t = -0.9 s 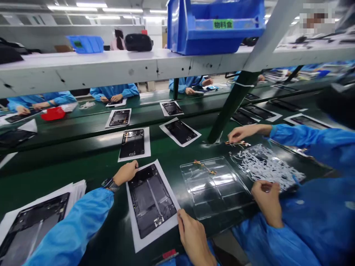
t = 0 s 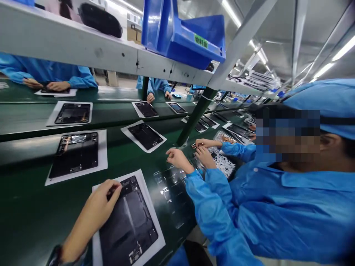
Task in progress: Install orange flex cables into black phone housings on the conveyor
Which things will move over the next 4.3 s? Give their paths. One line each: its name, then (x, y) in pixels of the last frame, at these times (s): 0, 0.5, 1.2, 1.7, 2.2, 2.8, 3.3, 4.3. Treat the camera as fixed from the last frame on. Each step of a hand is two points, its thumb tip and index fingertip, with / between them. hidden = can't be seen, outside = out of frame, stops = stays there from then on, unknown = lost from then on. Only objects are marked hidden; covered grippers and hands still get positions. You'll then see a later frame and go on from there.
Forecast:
orange flex cable: hidden hidden (135, 201) (130, 205) (103, 208) (105, 204) (106, 207) (108, 205)
left hand: (121, 188)/(120, 189) (145, 201)/(145, 195) (131, 210)/(131, 201) (115, 230)/(122, 221) (98, 226)/(104, 218) (98, 225)/(106, 216) (100, 226)/(107, 218) (106, 225)/(112, 218)
right hand: (167, 160)/(166, 158) (139, 195)/(146, 194) (129, 189)/(136, 189) (130, 192)/(129, 193) (102, 196)/(99, 199) (101, 198)/(107, 185) (102, 201)/(102, 189) (104, 196)/(106, 185)

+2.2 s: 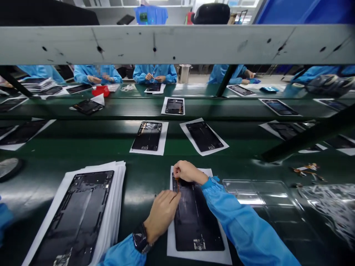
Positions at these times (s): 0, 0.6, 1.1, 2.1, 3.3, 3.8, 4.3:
left hand: (178, 200)/(182, 196) (177, 199)/(182, 195) (178, 200)/(182, 197) (180, 201)/(183, 198) (177, 211)/(179, 185) (178, 219)/(176, 184) (178, 217)/(176, 185)
right hand: (178, 176)/(176, 178) (176, 177)/(181, 169) (177, 180)/(178, 170) (178, 177)/(180, 169) (182, 204)/(182, 208) (181, 207)/(179, 209) (177, 206)/(177, 210)

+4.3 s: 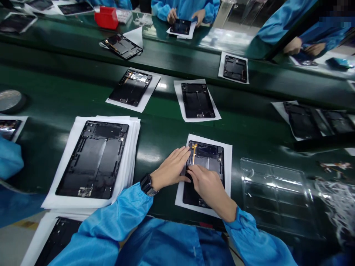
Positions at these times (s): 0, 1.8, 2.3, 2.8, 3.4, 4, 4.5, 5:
black housing on white sheet: (204, 175) (207, 112) (171, 94) stops
black housing on white sheet: (197, 100) (197, 100) (173, 95) (186, 128) (209, 184) (215, 191) stops
orange flex cable: (194, 154) hidden (166, 83) stops
orange flex cable: hidden hidden hidden (318, 184) (293, 168) outside hidden hidden
clear plastic tray: (278, 196) (278, 196) (278, 196) (278, 196) (278, 196) (280, 189) (339, 181) outside
left hand: (189, 179)/(195, 152) (229, 92)/(228, 86) (197, 99)/(195, 94) unknown

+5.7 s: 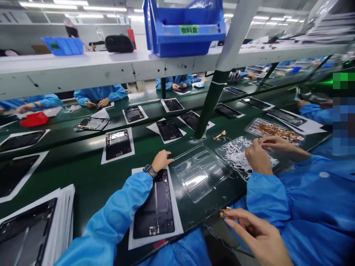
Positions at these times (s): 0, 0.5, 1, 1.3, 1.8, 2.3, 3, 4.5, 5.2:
orange flex cable: (224, 213) (156, 212) (135, 188) (135, 188) (137, 189) (136, 188) (138, 188) (134, 191) (132, 191)
left hand: (173, 160)/(172, 157) (141, 172)/(142, 173) (137, 200)/(138, 190) (132, 197)/(134, 199) (135, 200)/(140, 195) (134, 200)/(139, 197) (139, 204)/(143, 201) (137, 212)/(139, 191) (140, 220)/(135, 188)
right hand: (229, 223)/(226, 219) (162, 208)/(159, 209) (138, 180)/(137, 181) (139, 181)/(137, 182) (139, 183)/(140, 177) (139, 182)/(140, 175) (140, 181)/(141, 175) (147, 202)/(145, 202) (138, 208)/(137, 208)

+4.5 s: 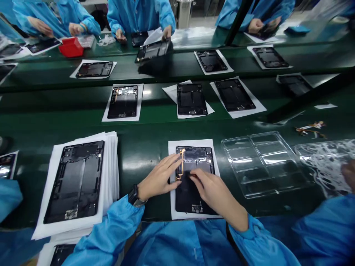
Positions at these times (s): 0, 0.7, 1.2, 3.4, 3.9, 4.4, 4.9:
black housing on white sheet: (191, 99) (191, 99) (191, 99) (164, 99) (173, 102) (190, 178) (181, 179)
left hand: (179, 183)/(186, 164) (180, 190)/(181, 159) (180, 189)/(181, 159) (165, 113)/(163, 109) (182, 120)/(183, 118) (195, 155)/(193, 153) (168, 148)/(167, 148)
right hand: (194, 178)/(191, 177) (182, 180)/(179, 179) (180, 178)/(180, 181) unknown

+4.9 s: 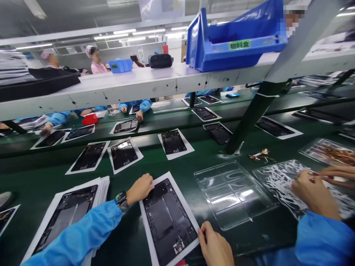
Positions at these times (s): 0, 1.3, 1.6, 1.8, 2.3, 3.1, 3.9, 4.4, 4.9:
black housing on white sheet: (168, 220) (176, 213) stops
orange flex cable: hidden (230, 184) (228, 182) (205, 191) (160, 187) (161, 188) (161, 189) stops
left hand: (152, 185)/(151, 185) (155, 176)/(157, 177) (155, 176)/(157, 177) (179, 195)/(175, 177) (154, 199)/(159, 193) (158, 200)/(163, 194) (159, 203)/(164, 198) (160, 207)/(165, 203) (162, 208)/(166, 204)
right hand: (203, 229)/(202, 235) (251, 202)/(244, 202) (234, 189)/(233, 193) (209, 188)/(211, 187) (162, 182)/(161, 183) (161, 184)/(162, 181) (161, 184)/(163, 179) stops

